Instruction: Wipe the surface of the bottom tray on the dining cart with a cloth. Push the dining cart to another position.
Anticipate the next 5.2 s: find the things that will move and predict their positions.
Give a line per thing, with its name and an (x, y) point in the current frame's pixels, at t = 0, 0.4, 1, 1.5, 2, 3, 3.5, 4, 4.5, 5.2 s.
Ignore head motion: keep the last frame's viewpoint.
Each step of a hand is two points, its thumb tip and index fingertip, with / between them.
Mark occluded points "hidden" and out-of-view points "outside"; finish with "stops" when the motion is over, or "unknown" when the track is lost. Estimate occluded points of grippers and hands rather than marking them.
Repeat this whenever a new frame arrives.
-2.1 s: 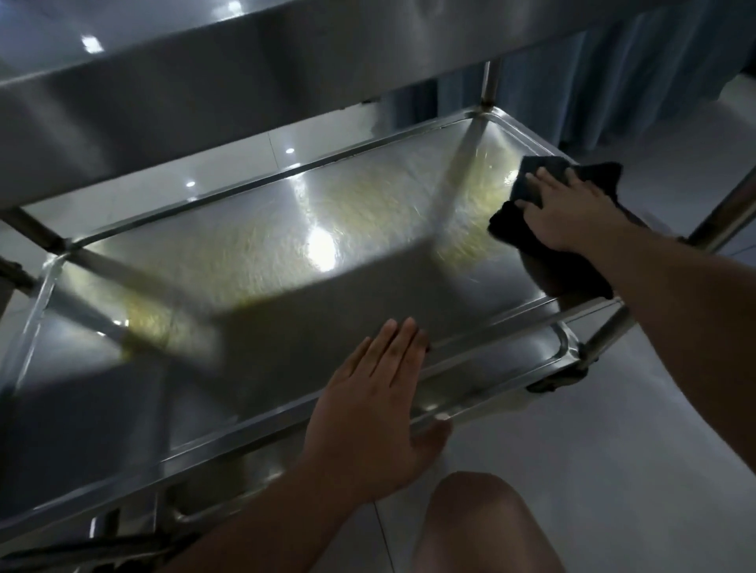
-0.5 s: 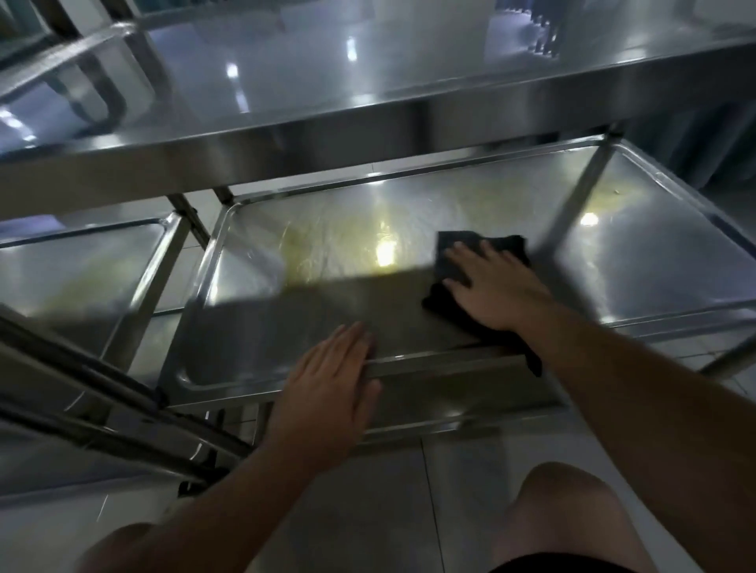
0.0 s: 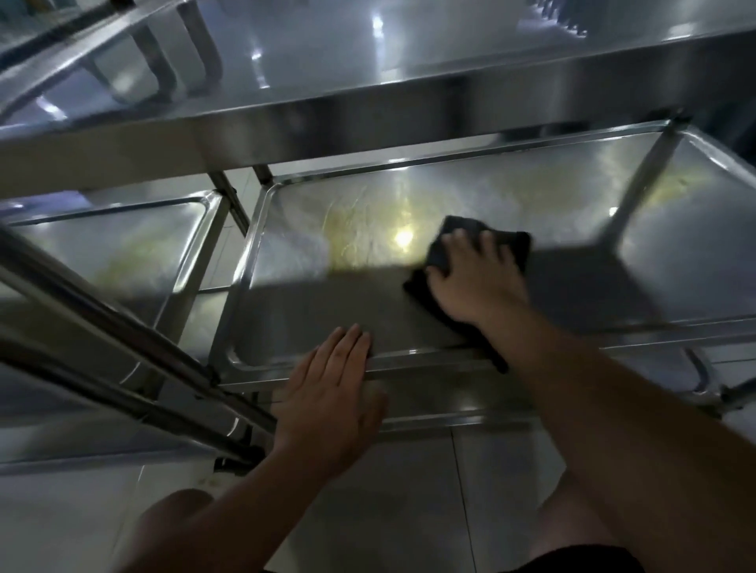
dark cleaning cloth: (467, 274) (512, 271) (303, 288) (428, 264) (503, 276) (371, 337) (360, 433) hidden hidden hidden
left hand: (379, 389)/(359, 339) (377, 387)/(356, 325) (325, 389)/(284, 341) (326, 393)/(284, 343) (322, 394)/(284, 342) (321, 414)/(284, 342) (294, 427)/(293, 354) unknown
right hand: (430, 267)/(447, 235) (476, 257)/(492, 227) (272, 296)/(275, 263) (390, 252)/(421, 227) (466, 269)/(475, 237) (370, 366)/(343, 318) (399, 420)/(410, 429) unknown

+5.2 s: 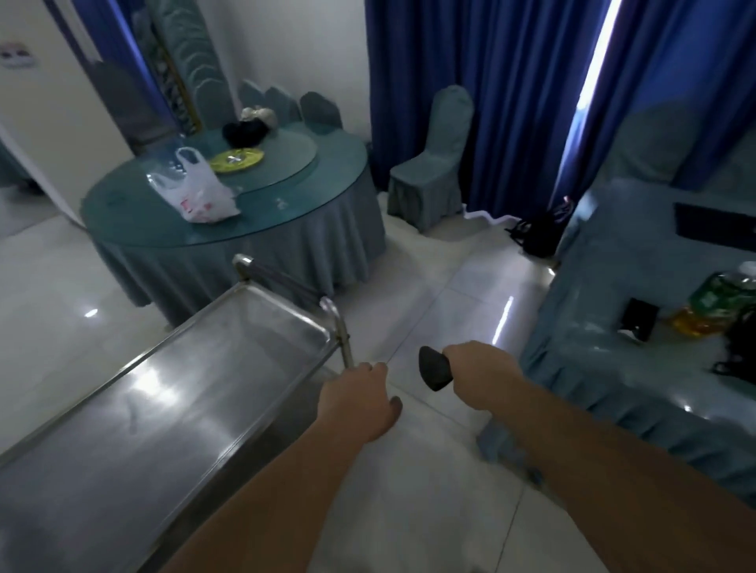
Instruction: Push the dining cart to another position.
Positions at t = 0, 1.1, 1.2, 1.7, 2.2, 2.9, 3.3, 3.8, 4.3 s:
dark cleaning cloth: (435, 367) (476, 220) (464, 214) (405, 184) (327, 183) (216, 209) (188, 237) (182, 275) (169, 306)
left hand: (399, 394)/(382, 376) (436, 228)/(425, 226) (426, 221)/(415, 219) (380, 190)/(367, 195) (316, 195)/(304, 205) (219, 224)/(207, 238) (221, 246)/(215, 262) (215, 275)/(218, 292) (207, 282)/(220, 294)
right hand: (463, 375)/(453, 369) (495, 222)/(488, 221) (483, 215)/(475, 215) (419, 181)/(415, 185) (337, 178)/(334, 181) (228, 203)/(221, 205) (187, 228)/(188, 235) (177, 263)/(180, 272) (153, 300)/(163, 308)

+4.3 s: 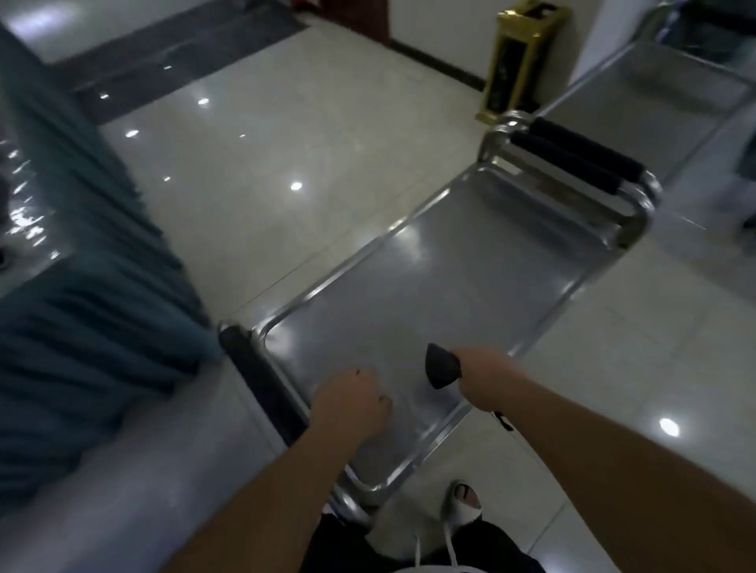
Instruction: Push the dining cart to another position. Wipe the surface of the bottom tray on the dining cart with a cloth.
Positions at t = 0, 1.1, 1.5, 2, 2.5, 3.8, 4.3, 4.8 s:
dark cleaning cloth: (442, 366) (506, 418) (497, 467) (449, 464) (380, 449) (350, 422) (355, 400) (371, 447)
left hand: (383, 393)/(368, 378) (479, 470)/(457, 467) (476, 543)/(453, 539) (445, 535)/(423, 533) (386, 494)/(372, 497) (369, 487)/(378, 495) stops
right hand: (471, 381)/(455, 372) (524, 409)/(512, 415) (515, 455)/(498, 459) (467, 458)/(455, 459) (392, 447)/(383, 440) (346, 442)/(328, 424) (347, 417)/(332, 398) (367, 473)/(346, 458)

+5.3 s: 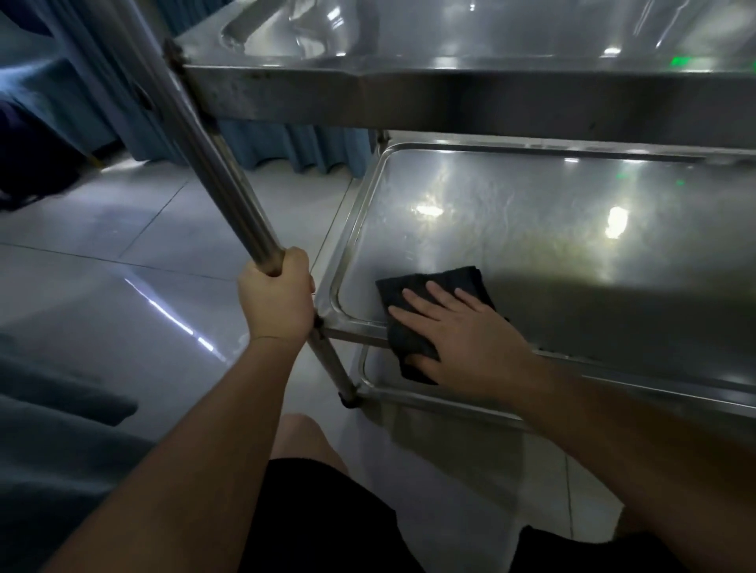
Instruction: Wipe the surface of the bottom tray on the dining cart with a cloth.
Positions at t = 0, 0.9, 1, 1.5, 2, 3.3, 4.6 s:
dark cleaning cloth: (435, 317) (515, 334) (551, 341) (726, 378) outside outside outside
left hand: (295, 253)/(303, 263) (331, 346)/(295, 336) (395, 379)/(368, 359) (631, 405)/(632, 359) outside outside (738, 456)/(753, 376)
right hand: (410, 353)/(395, 302) (478, 366)/(470, 312) (512, 371)/(506, 316) (684, 406)/(671, 352) outside outside outside

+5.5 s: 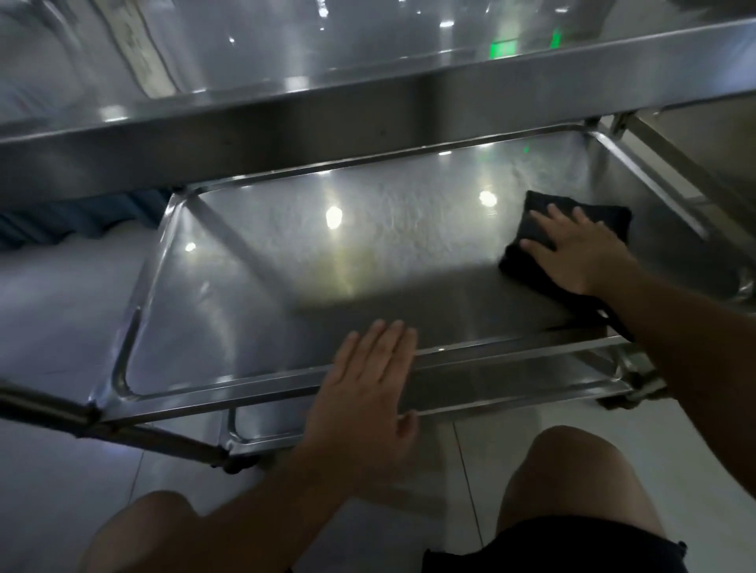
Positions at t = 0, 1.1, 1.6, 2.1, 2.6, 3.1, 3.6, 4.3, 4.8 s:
dark cleaning cloth: (567, 248) (305, 277) (406, 242) (239, 288) (472, 267) (320, 306) (466, 285) (361, 336) (333, 442)
left hand: (415, 409)/(403, 326) (362, 422)/(343, 334) (363, 423)/(340, 334) (354, 418)/(345, 355) (312, 388)/(303, 323) (262, 367)/(250, 326) (263, 371)/(251, 330) (266, 368)/(250, 329) (264, 407)/(260, 354)
right hand: (521, 240)/(534, 210) (264, 297)/(271, 257) (357, 228)/(394, 206) (200, 314)/(208, 268) (420, 264)/(449, 228) (270, 328)/(288, 278) (413, 273)/(450, 239) (366, 395)/(325, 341) (347, 459)/(307, 462)

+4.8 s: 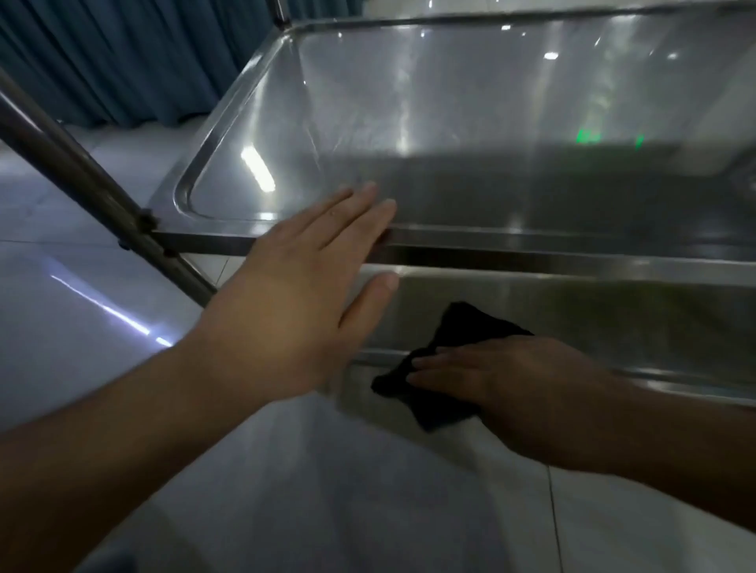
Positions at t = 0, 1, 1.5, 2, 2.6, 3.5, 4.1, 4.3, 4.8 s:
dark cleaning cloth: (451, 360) (311, 282) (357, 318) (310, 305) (315, 258) (360, 328) (453, 340) (469, 342) (558, 345)
left hand: (389, 272)/(386, 202) (263, 362)/(255, 350) (258, 325)/(261, 321) (258, 329)/(259, 329) (260, 332)/(257, 331) (260, 325)/(242, 320) (387, 405)/(393, 361) (389, 415)/(392, 351) (382, 409)/(390, 344)
right hand: (470, 387)/(407, 379) (295, 279)/(296, 265) (342, 342)/(339, 315) (289, 326)/(289, 291) (280, 268)/(294, 237) (346, 361)/(335, 324) (447, 383)/(429, 339) (460, 385)/(443, 340) (550, 382)/(532, 341)

